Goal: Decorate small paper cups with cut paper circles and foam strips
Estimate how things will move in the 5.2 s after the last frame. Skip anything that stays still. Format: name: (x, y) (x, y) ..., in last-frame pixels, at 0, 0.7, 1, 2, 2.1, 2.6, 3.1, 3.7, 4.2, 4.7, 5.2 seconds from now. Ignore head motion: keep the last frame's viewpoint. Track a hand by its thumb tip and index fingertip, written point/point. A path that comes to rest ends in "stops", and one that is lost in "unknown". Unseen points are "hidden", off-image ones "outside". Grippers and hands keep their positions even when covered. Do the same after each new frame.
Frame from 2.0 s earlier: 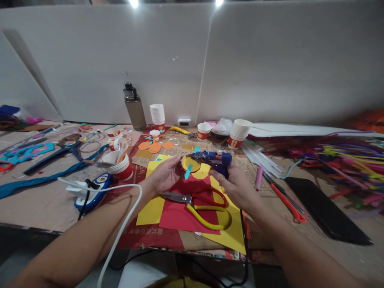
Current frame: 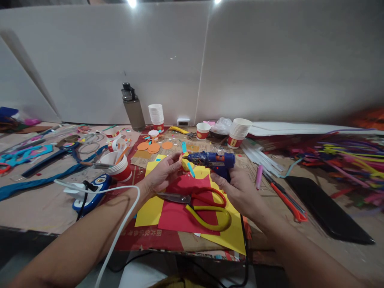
blue hot glue gun: (218, 162) (217, 163) (215, 166) (212, 169) (213, 168) (222, 161) (224, 160) (221, 162) (217, 166) (214, 172) (217, 171)
left hand: (182, 163)/(184, 154) (181, 161)/(189, 159) (179, 159)/(185, 159) (178, 155)/(189, 159) (179, 156)/(189, 161) (178, 160)/(188, 155) (179, 161)/(187, 155) (178, 161)/(187, 156) (180, 160)/(189, 158) (179, 158)/(186, 157) (176, 156)/(183, 151)
right hand: (212, 172)/(205, 164) (210, 174)/(203, 164) (209, 177)/(200, 164) (208, 181)/(200, 169) (209, 180)/(202, 168) (214, 172)/(213, 176) (217, 171)/(216, 176) (212, 173)/(207, 171) (210, 176)/(203, 162) (209, 185)/(200, 172) (213, 185)/(205, 176)

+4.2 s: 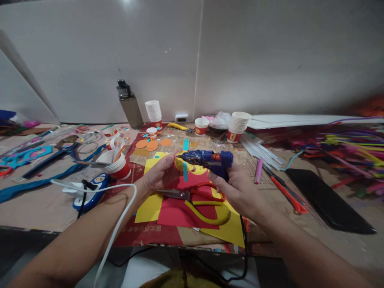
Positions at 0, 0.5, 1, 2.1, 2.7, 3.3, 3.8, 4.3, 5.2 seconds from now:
blue hot glue gun: (214, 160) (211, 166) (215, 166) (240, 161) stops
cut-down cup with yellow circle and blue strips: (183, 161) (180, 160) (180, 159) (156, 135) (153, 133) (168, 145) (173, 150) stops
white round paper cup bottom: hidden hidden hidden (172, 158) (174, 154) (195, 147) (189, 158) (192, 155) (195, 152)
left hand: (177, 156)/(186, 154) (177, 154)/(184, 153) (173, 152)/(181, 147) (143, 129)/(155, 129) (140, 127)/(151, 125) (160, 139)/(167, 138) (161, 140)/(170, 141) (160, 142)/(170, 144) (160, 141)/(169, 139)
right hand: (207, 171)/(200, 157) (206, 180)/(198, 167) (210, 180)/(202, 171) (195, 162)/(198, 155) (174, 159)/(177, 147) (199, 150)/(196, 153) (193, 156)/(192, 161) (198, 153)/(191, 159) (196, 155)/(197, 151)

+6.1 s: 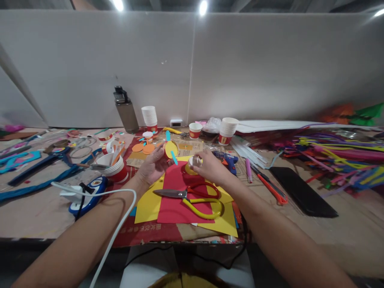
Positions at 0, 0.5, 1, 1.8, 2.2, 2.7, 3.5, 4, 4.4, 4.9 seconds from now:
cut-down cup with yellow circle and blue strips: (171, 150) (180, 157) (179, 158) (179, 158) (179, 158) (175, 153) (180, 156) stops
white round paper cup bottom: (194, 161) (186, 157) (185, 158) (185, 158) (184, 158) (178, 150) (184, 155) stops
left hand: (165, 148)/(166, 144) (178, 161)/(180, 147) (180, 163)/(182, 147) (179, 165)/(181, 148) (179, 164)/(181, 147) (168, 149)/(174, 147) (180, 161)/(179, 147) (181, 162)/(181, 147) stops
right hand: (191, 165)/(193, 159) (184, 164)/(186, 149) (183, 166)/(184, 150) (183, 167)/(183, 149) (182, 168)/(184, 148) (192, 154)/(194, 145) (185, 162)/(188, 164) (185, 164)/(189, 166) stops

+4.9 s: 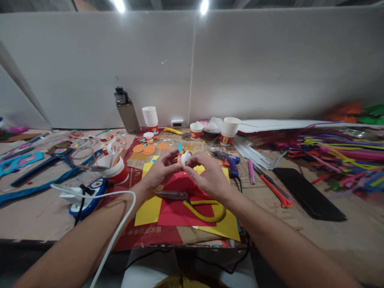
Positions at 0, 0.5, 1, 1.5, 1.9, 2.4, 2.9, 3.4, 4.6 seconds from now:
left hand: (182, 166)/(182, 150) (178, 166)/(180, 152) (174, 163)/(177, 151) (173, 157)/(176, 150) (176, 158)/(177, 149) (177, 157)/(178, 149) (179, 159)/(181, 151) (183, 162)/(185, 153) (185, 166)/(184, 153)
right hand: (186, 167)/(189, 169) (193, 157)/(195, 154) (190, 161)/(190, 157) (191, 158)/(190, 157) (190, 160)/(193, 157) (191, 159)/(193, 156) (190, 161)/(192, 157) stops

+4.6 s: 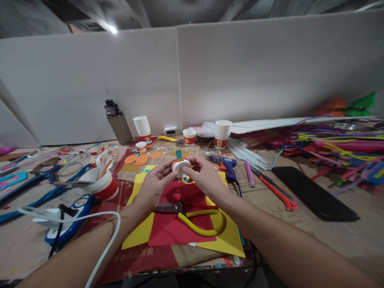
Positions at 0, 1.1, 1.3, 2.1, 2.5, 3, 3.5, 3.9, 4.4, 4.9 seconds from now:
cut-down cup with yellow circle and blue strips: (181, 164) (179, 164) (179, 164) (179, 164) (179, 164) (179, 164) (179, 165) (179, 165) (171, 166) (178, 174)
white round paper cup bottom: (182, 169) (181, 168) (181, 168) (180, 168) (181, 168) (181, 168) (181, 168) (181, 168) (172, 164) (177, 172)
left hand: (177, 173)/(176, 159) (176, 171)/(176, 160) (176, 171)/(175, 160) (176, 171)/(175, 160) (175, 171)/(175, 160) (175, 171)/(175, 160) (175, 171)/(175, 161) (176, 171)/(175, 160) (166, 162)/(167, 161) (171, 166)/(174, 168)
right hand: (182, 169)/(183, 165) (182, 168)/(182, 164) (182, 168)/(181, 164) (182, 167)/(182, 164) (182, 167)/(183, 165) (182, 167)/(182, 165) (182, 167)/(182, 165) (182, 167)/(182, 165) (186, 160)/(185, 164) (182, 171)/(184, 169)

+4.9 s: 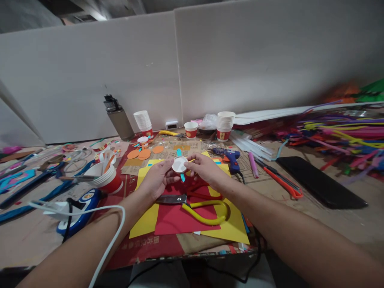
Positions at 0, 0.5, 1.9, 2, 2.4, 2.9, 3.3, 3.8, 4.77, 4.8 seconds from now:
cut-down cup with yellow circle and blue strips: (181, 167) (183, 169) (178, 165) (179, 165) (179, 166) (179, 166) (178, 168) (173, 159) (176, 161) (176, 160)
left hand: (174, 159)/(177, 161) (176, 164)/(176, 166) (173, 159)/(179, 157) (176, 160)/(180, 159) (176, 160)/(180, 160) (175, 158)/(180, 162) (175, 159)/(181, 162) (177, 164)/(174, 148) (179, 168)/(176, 150) (179, 168)/(176, 150)
right hand: (185, 163)/(186, 162) (187, 164)/(189, 164) (182, 159)/(183, 158) (180, 162)/(182, 159) (180, 165)/(184, 165) (179, 166)/(184, 165) (179, 167)/(184, 165) (180, 170)/(179, 149) (181, 168)/(178, 152) (181, 168)/(178, 152)

